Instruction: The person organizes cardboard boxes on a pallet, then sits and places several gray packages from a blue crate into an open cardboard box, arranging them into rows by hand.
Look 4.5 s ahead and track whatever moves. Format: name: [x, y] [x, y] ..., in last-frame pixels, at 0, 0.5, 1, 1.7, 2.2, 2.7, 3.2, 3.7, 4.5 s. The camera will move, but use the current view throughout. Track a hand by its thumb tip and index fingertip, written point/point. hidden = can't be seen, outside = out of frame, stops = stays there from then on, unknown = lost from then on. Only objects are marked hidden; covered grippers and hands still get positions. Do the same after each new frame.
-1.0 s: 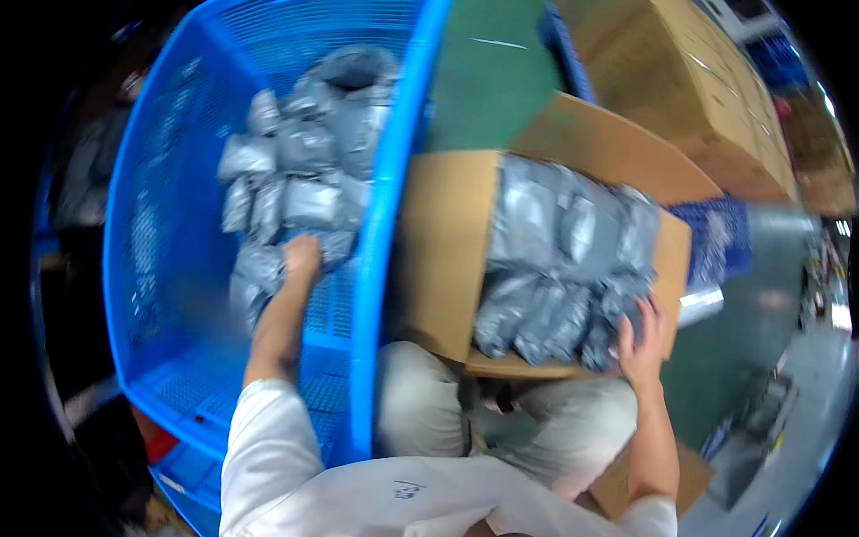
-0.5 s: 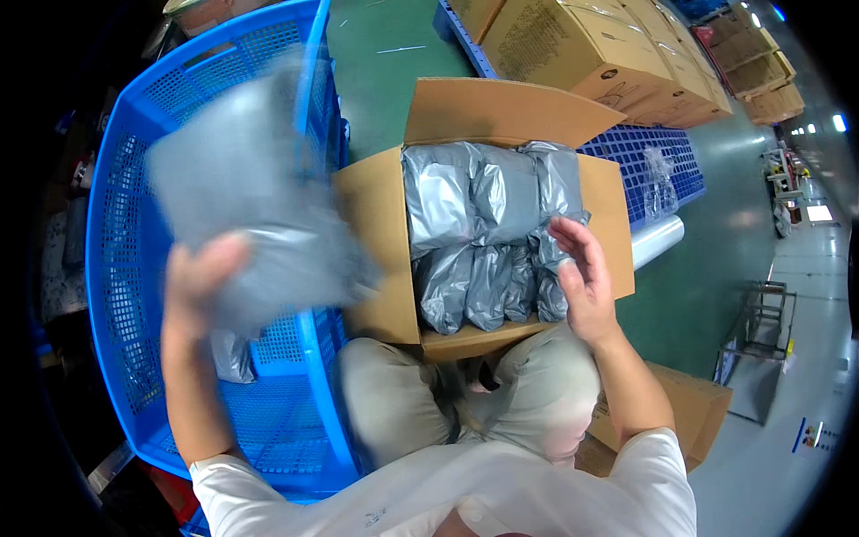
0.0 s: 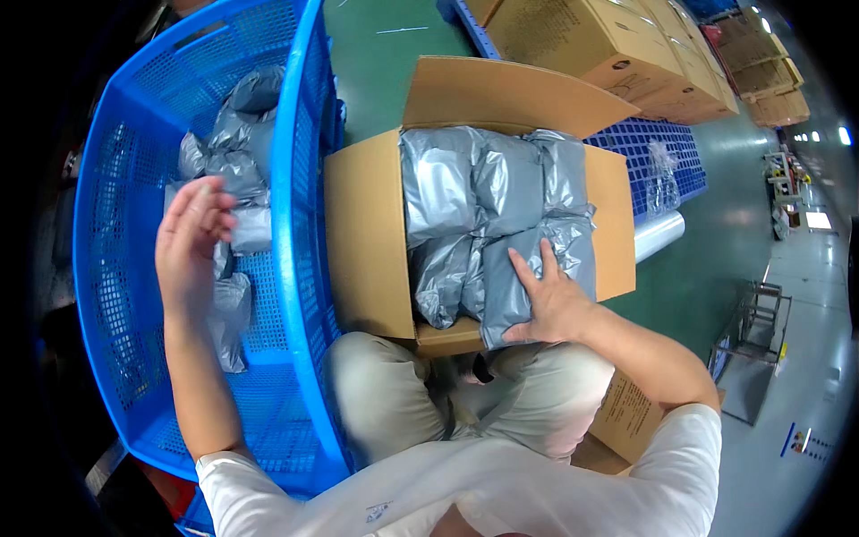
gray plastic package: [521, 285] [528, 294] [538, 268] [530, 283] [511, 264] [518, 266] [495, 259] [527, 287] [546, 289]
gray plastic package: [225, 342] [225, 342] [206, 342] [232, 335] [208, 328] [177, 317] [136, 300] [487, 303] [484, 298]
left hand: [206, 203]/[224, 185] [233, 295]/[222, 293] [254, 329]/[210, 314] [225, 342]/[207, 336] [249, 337]/[220, 330] [248, 328]/[222, 326] [156, 278]/[144, 272] [408, 255]/[367, 216] [380, 282]/[372, 276]
right hand: [512, 337]/[519, 250] [521, 295]/[569, 234] [547, 292]/[562, 243] [535, 296]/[563, 265] [520, 291]/[548, 259] [506, 316]/[513, 256] [488, 292]/[500, 240] [509, 273]/[517, 254] [602, 241]/[598, 228]

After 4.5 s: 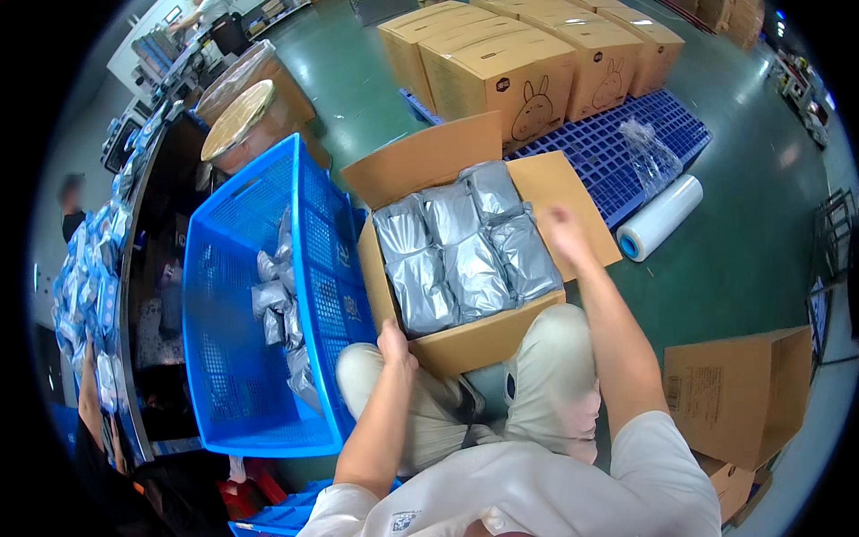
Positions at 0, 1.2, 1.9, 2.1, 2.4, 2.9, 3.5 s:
left hand: [384, 316]/[386, 317] [395, 324]/[399, 326] [405, 318]/[412, 342] [400, 325]/[411, 333] [362, 324]/[373, 318] [420, 310]/[397, 297] [430, 331]/[450, 303]
right hand: [533, 224]/[539, 218] [616, 223]/[614, 223] [597, 227]/[598, 223] [594, 218]/[598, 212] [610, 209]/[611, 208] [599, 252]/[603, 243] [533, 314]/[514, 277]

